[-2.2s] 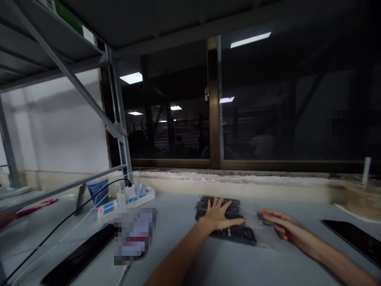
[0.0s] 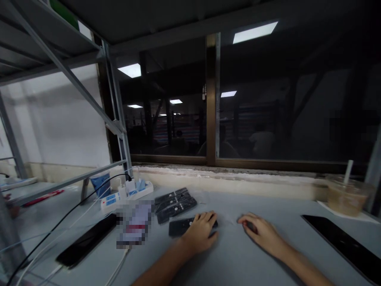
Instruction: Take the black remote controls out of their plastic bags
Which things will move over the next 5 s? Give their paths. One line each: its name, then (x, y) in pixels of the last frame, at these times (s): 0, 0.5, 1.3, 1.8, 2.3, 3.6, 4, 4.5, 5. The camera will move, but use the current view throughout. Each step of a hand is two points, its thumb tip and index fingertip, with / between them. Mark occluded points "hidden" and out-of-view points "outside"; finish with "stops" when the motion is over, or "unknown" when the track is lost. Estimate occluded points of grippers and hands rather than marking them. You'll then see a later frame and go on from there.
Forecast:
black remote control: (190, 227) (198, 225) (209, 226) (211, 229) (209, 228) (254, 208) (256, 208) (252, 213) (252, 213)
black remote control: (177, 209) (177, 209) (177, 209) (177, 209) (177, 209) (177, 209) (177, 209) (177, 212) (189, 214)
clear plastic bag: (201, 226) (210, 225) (218, 228) (221, 231) (219, 231) (223, 244) (215, 227) (209, 227) (209, 227)
clear plastic bag: (183, 207) (183, 207) (183, 207) (183, 207) (183, 207) (183, 207) (183, 207) (182, 210) (196, 213)
left hand: (218, 234)/(219, 217) (217, 235)/(210, 223) (229, 247)/(223, 223) (232, 250)/(228, 226) (227, 249)/(225, 226) (228, 250)/(224, 246) (222, 234)/(219, 228) (197, 210)/(191, 197) (206, 219)/(196, 205)
right hand: (245, 225)/(238, 226) (240, 227)/(238, 226) (235, 230)/(232, 232) (237, 226)/(237, 235) (236, 232)/(235, 240) (260, 215)/(261, 210) (262, 216)/(264, 211) (238, 232)/(233, 216) (239, 249)/(231, 230)

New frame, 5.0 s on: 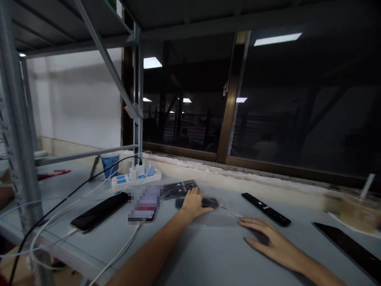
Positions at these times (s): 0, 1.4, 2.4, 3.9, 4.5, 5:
black remote control: (197, 203) (217, 211) (224, 215) (258, 204) (262, 209) (261, 209)
clear plastic bag: (204, 203) (225, 213) (231, 218) (221, 218) (214, 222) (210, 222)
left hand: (214, 211)/(204, 196) (233, 227)/(227, 208) (238, 232)/(234, 210) (221, 216)/(226, 213) (235, 237)/(234, 231) (234, 239)/(227, 231)
right hand: (249, 242)/(240, 224) (252, 217)/(246, 219) (253, 221)/(252, 232) (267, 209)/(271, 197) (267, 218)/(269, 211) (267, 219)/(269, 216)

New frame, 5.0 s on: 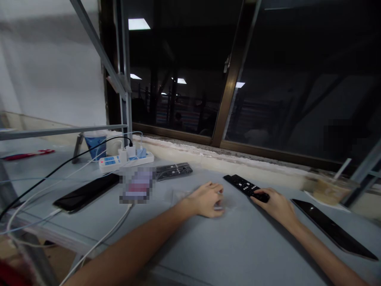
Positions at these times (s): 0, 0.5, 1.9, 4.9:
left hand: (224, 214)/(218, 208) (213, 206)/(212, 206) (187, 162)/(191, 158) unknown
right hand: (253, 197)/(255, 194) (253, 197)/(254, 194) (259, 190)/(262, 195) (265, 189)/(265, 195)

